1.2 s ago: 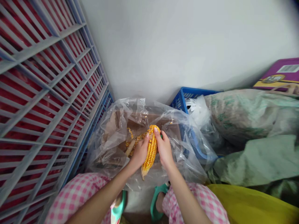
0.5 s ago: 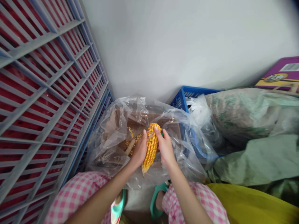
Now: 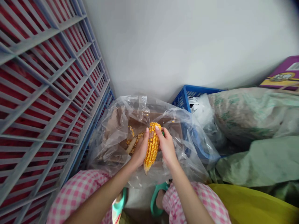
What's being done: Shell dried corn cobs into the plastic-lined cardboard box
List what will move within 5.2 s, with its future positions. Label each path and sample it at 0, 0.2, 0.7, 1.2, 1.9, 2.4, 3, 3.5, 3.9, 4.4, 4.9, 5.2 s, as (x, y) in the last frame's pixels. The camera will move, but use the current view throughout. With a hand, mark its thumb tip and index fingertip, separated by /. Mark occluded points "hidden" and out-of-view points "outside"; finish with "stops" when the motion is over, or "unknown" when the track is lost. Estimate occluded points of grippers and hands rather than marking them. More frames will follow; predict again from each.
yellow dried corn cob: (152, 146) (151, 147) (150, 145) (149, 145) (151, 146) (149, 146) (150, 146) (143, 137) (145, 135) (145, 142) (149, 149) (147, 144)
small green-handled pick tool: (163, 133) (161, 134) (161, 134) (160, 134) (162, 136) (161, 135) (161, 136) (167, 139) (167, 141) (163, 142) (163, 142) (174, 145)
right hand: (157, 129)/(156, 133) (154, 131)/(154, 134) (155, 131)/(155, 134) (156, 132)/(154, 136) (164, 128)/(156, 130) (165, 126)/(156, 129) (163, 128)/(156, 129) (160, 135)/(156, 135) (160, 139)/(159, 143) (158, 140)/(159, 146) (163, 139)/(162, 146) (167, 140)/(166, 145)

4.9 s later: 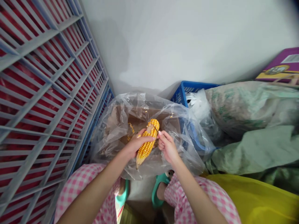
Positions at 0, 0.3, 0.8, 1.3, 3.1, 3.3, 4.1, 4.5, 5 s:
yellow dried corn cob: (148, 142) (145, 138) (148, 136) (148, 138) (148, 137) (148, 137) (151, 139) (148, 134) (146, 132)
small green-handled pick tool: (161, 136) (171, 138) (171, 138) (161, 136) (160, 137) (160, 133) (167, 137) (175, 133) (172, 131)
left hand: (153, 138)/(150, 131) (152, 136)/(146, 127) (155, 138)/(151, 131) (156, 141)/(152, 136) (155, 139)/(152, 137) unknown
right hand: (160, 133)/(159, 139) (164, 134)/(164, 138) (164, 136)/(163, 140) (158, 134)/(160, 141) (159, 136)/(161, 144) (161, 133)/(160, 141) (164, 135)/(165, 140) (168, 129)/(168, 135) (171, 127)/(170, 132)

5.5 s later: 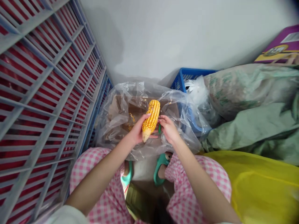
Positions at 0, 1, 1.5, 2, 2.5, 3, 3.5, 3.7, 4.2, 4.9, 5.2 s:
yellow dried corn cob: (151, 119) (136, 117) (143, 117) (143, 118) (139, 113) (149, 116) (141, 110) (144, 111) (147, 113) (148, 123) (148, 125)
small green-handled pick tool: (159, 128) hidden hidden hidden hidden hidden (173, 118) (174, 119) (174, 117) (164, 120) (161, 123)
left hand: (149, 115)/(158, 120) (135, 111)/(142, 112) (143, 110)/(148, 114) (142, 112)/(151, 115) (141, 110)/(149, 112) (150, 116)/(154, 116) (146, 112)/(145, 110) (149, 114)/(148, 111) (152, 117)/(150, 114) (153, 123)/(152, 125) (151, 124)/(151, 128)

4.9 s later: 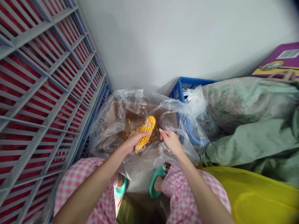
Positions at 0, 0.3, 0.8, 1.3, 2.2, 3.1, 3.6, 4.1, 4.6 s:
small green-handled pick tool: (161, 131) (159, 133) (158, 129) (163, 128) (168, 126) (163, 127) (170, 125) (170, 128) (165, 128)
left hand: (150, 134)/(149, 136) (148, 134)/(149, 138) (145, 129)/(148, 134) (150, 132)/(150, 136) (147, 129)/(148, 131) (150, 131)/(151, 134) (149, 129)/(150, 133) (153, 137)/(151, 139) (150, 133)/(151, 137)
right hand: (160, 129)/(162, 140) (157, 131)/(158, 141) (158, 128)/(159, 137) (160, 127)/(162, 135) (163, 123)/(165, 133) (162, 124)/(161, 132) (167, 121)/(170, 131) (166, 124)/(168, 133) (164, 125)/(163, 136)

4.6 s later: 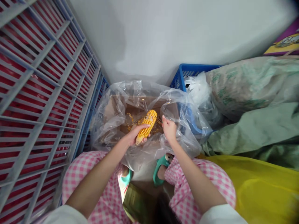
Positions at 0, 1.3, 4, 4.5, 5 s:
right hand: (163, 116)/(163, 127) (162, 118)/(163, 127) (155, 122)/(153, 126) stops

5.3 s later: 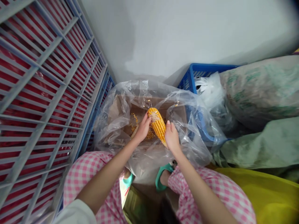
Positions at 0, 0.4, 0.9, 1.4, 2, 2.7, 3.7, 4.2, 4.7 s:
yellow dried corn cob: (158, 126) (155, 129) (155, 128) (155, 128) (155, 129) (155, 129) (155, 128) stops
left hand: (150, 116)/(151, 113) (148, 115)/(151, 114) (148, 115)/(150, 117) (144, 112)/(151, 114) (143, 115)/(148, 119) (144, 113)/(149, 115) (141, 110)/(148, 115) (142, 113)/(145, 115) (142, 115)/(144, 111)
right hand: (169, 122)/(166, 129) (164, 124)/(161, 130) (165, 123)/(162, 130) (164, 123)/(160, 128) (162, 126)/(157, 130) (161, 126)/(157, 129) (162, 124)/(159, 130) (162, 125)/(160, 133) (161, 126)/(157, 131)

